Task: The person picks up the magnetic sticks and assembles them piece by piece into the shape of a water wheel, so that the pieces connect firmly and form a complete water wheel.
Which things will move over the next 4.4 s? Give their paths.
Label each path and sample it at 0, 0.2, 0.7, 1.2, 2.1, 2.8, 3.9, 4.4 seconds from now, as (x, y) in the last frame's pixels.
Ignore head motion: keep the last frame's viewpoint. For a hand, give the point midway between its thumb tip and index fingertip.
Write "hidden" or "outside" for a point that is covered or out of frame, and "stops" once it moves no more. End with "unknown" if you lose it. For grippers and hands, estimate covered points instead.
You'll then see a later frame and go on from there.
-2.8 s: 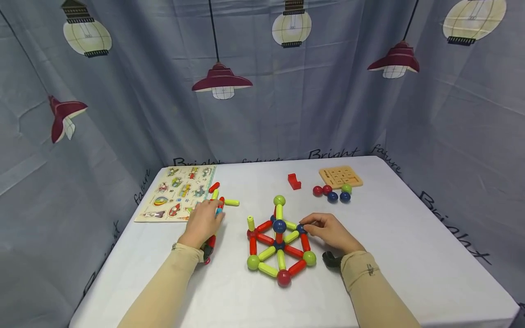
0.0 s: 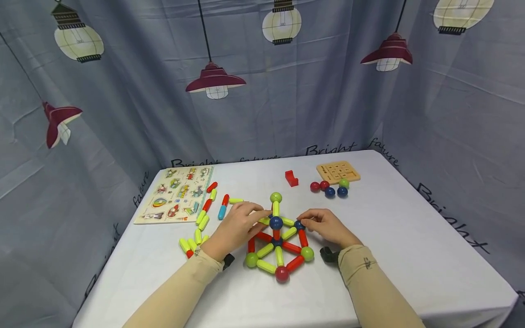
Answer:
magnetic stick-and-ball water wheel: (278, 241) (278, 241) (274, 248) stops
dark blue magnetic ball: (342, 191) (342, 191) (342, 191) (335, 187) (321, 178) (263, 205) stops
left hand: (272, 224) (260, 233) (249, 245) (247, 242) (246, 241) (247, 242) (248, 241) (245, 232)
right hand: (304, 222) (305, 222) (306, 223) (340, 193) (316, 178) (265, 204) (308, 213) (299, 232)

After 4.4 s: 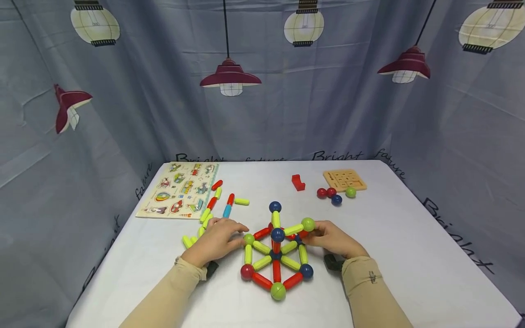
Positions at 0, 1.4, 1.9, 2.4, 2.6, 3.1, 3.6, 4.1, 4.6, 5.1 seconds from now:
lime green magnetic stick: (276, 220) (276, 220) (276, 220) (276, 220) (276, 220) (276, 220) (276, 220) (276, 220) (288, 227) (291, 234)
dark blue magnetic ball: (275, 207) (275, 207) (275, 207) (275, 207) (275, 207) (275, 207) (275, 207) (275, 207) (295, 215) (303, 226)
light blue magnetic stick: (227, 211) (248, 221) (249, 228) (248, 230) (248, 230) (248, 230) (248, 230) (248, 230) (263, 223) (271, 224)
red magnetic stick: hidden hidden hidden (231, 233) (233, 234) (261, 227) (262, 229) (261, 228) (271, 226) (275, 228)
left hand: (251, 235) (254, 226) (256, 233) (236, 237) (236, 236) (264, 229) (265, 230) (260, 238) (246, 256) (250, 248)
right hand: (306, 238) (306, 237) (306, 237) (306, 237) (305, 238) (306, 237) (306, 238) (306, 238) (313, 238) (318, 224)

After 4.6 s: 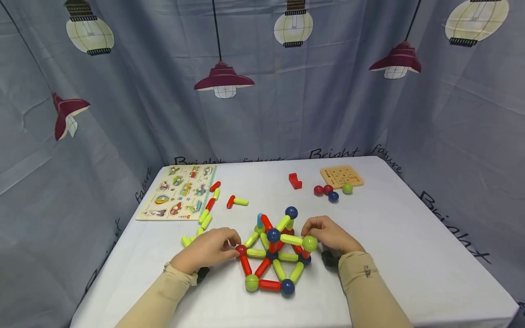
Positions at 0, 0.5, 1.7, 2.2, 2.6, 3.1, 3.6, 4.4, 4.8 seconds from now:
dark blue magnetic ball: (291, 212) (299, 223) stops
dark blue magnetic ball: (333, 197) (333, 197) (282, 198) (269, 212) stops
lime green magnetic stick: (206, 221) (206, 221) (206, 221) (206, 221) (206, 221) (206, 221) (218, 224) (239, 229) (243, 230)
left hand: (244, 253) (247, 246) (247, 248) (247, 248) (247, 248) (248, 239) (222, 224) (245, 230) (247, 229)
right hand: (309, 234) (315, 221) (288, 198) (269, 212) (296, 203) (299, 239) stops

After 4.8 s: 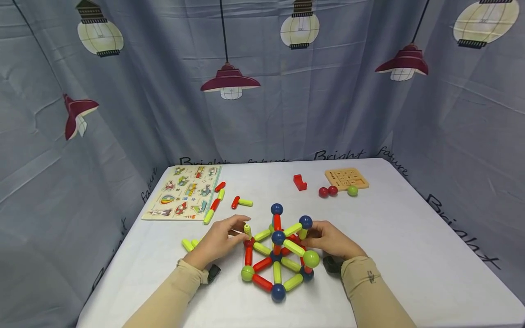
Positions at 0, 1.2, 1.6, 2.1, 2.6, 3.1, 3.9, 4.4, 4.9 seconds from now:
lime green magnetic stick: (293, 230) (293, 230) (293, 230) (293, 230) (293, 230) (302, 236) (295, 249) stops
dark blue magnetic ball: (306, 222) (306, 222) (306, 222) (306, 222) (306, 222) (320, 238) (312, 260) stops
light blue magnetic stick: hidden hidden hidden hidden hidden (299, 224) (306, 237) stops
red magnetic stick: (277, 222) (277, 222) (277, 222) (277, 222) (277, 222) (293, 222) (294, 233) stops
dark blue magnetic ball: (276, 209) (276, 209) (276, 209) (276, 209) (276, 209) (302, 212) (308, 226) stops
lime green magnetic stick: (248, 231) hidden hidden hidden (248, 233) (268, 219) (280, 216) stops
lime green magnetic stick: hidden (262, 231) (264, 232) (264, 232) (263, 231) (276, 223) stops
lime green magnetic ball: (353, 190) (353, 190) (353, 190) (353, 190) (353, 190) (353, 190) (353, 190) (351, 192) (331, 197)
left hand: (252, 229) (265, 234) (267, 234) (266, 235) (247, 270) (254, 251) (257, 239) stops
right hand: (304, 240) (304, 240) (304, 241) (304, 241) (310, 240) (310, 234) (327, 215) (357, 189) unknown

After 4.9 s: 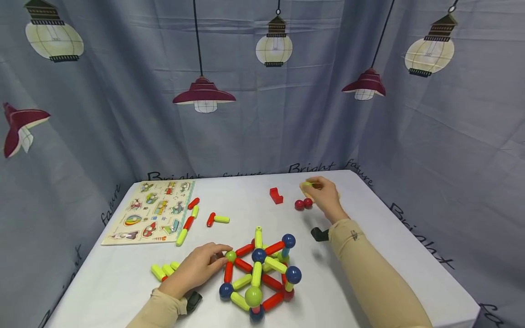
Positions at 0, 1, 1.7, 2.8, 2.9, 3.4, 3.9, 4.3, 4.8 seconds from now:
magnetic stick-and-ball water wheel: (258, 271) (259, 269) (260, 259) (264, 253) stops
lime green magnetic stick: (276, 264) (276, 264) (272, 259) (263, 251) stops
dark blue magnetic ball: (293, 274) (293, 274) (284, 273) (261, 270) stops
light blue magnetic stick: (285, 251) (285, 251) (291, 252) (292, 266) stops
dark blue magnetic ball: (288, 241) (288, 241) (293, 240) (295, 255) stops
lime green magnetic stick: (258, 231) hidden (271, 231) (291, 237) stops
lime green magnetic stick: (258, 241) (258, 241) (266, 232) (279, 231) stops
lime green magnetic ball: (307, 208) (259, 225) (272, 220) (293, 226) stops
red magnetic stick: (164, 279) (164, 279) (164, 279) (164, 279) (164, 279) (186, 272) (197, 264) (200, 256) (213, 252)
left hand: (235, 257) (236, 260) (234, 269) (181, 241) (170, 253) (195, 254) (204, 268) (204, 258) (221, 252)

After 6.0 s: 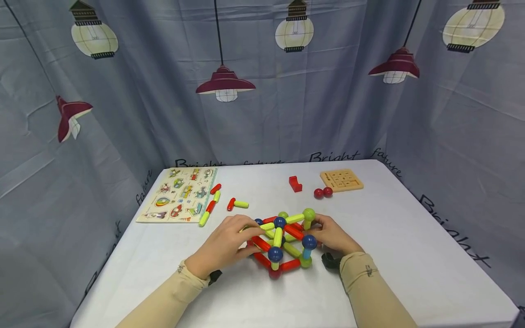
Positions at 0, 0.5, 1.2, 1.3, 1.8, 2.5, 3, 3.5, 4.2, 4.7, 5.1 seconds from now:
lime green magnetic stick: (278, 237) (276, 235) (271, 231) (271, 231) (271, 231) (271, 231) (271, 231) (271, 231) (271, 231) (271, 231) (268, 226)
dark blue magnetic ball: (275, 254) (272, 251) (262, 245) (262, 245) (262, 245) (262, 245) (262, 245) (262, 245) (262, 245) (262, 245) (254, 235)
light blue magnetic stick: (307, 253) (304, 254) (298, 257) (298, 257) (298, 257) (298, 257) (298, 257) (298, 257) (298, 257) (298, 257) (287, 259)
red magnetic stick: (294, 231) (293, 231) (288, 231) (288, 231) (288, 231) (288, 231) (288, 231) (288, 231) (288, 231) (288, 231) (283, 231)
dark blue magnetic ball: (309, 242) (307, 242) (300, 245) (300, 245) (300, 245) (300, 245) (300, 245) (300, 245) (300, 245) (300, 245) (287, 248)
lime green magnetic stick: (307, 224) (308, 225) (310, 230) (310, 230) (310, 230) (310, 230) (310, 230) (310, 230) (310, 230) (310, 230) (312, 240)
lime green magnetic ball: (308, 214) (309, 215) (311, 219) (311, 219) (311, 219) (311, 219) (311, 219) (311, 219) (311, 219) (311, 219) (314, 229)
red magnetic stick: (261, 243) (259, 239) (255, 231) (255, 231) (255, 231) (255, 231) (255, 231) (255, 231) (255, 231) (255, 231) (254, 220)
lime green magnetic stick: hidden hidden (240, 232) (241, 232) (238, 232) (253, 230) (289, 244) (292, 245) (288, 245) (278, 245) (270, 241)
left hand: (266, 242) (253, 248) (247, 234) (247, 234) (242, 233) (255, 232) (294, 249) (299, 249) (297, 250) (264, 247) (257, 241)
right hand: (308, 229) (309, 231) (310, 233) (310, 234) (309, 233) (310, 232) (309, 233) (309, 232) (303, 228) (309, 234) (315, 244)

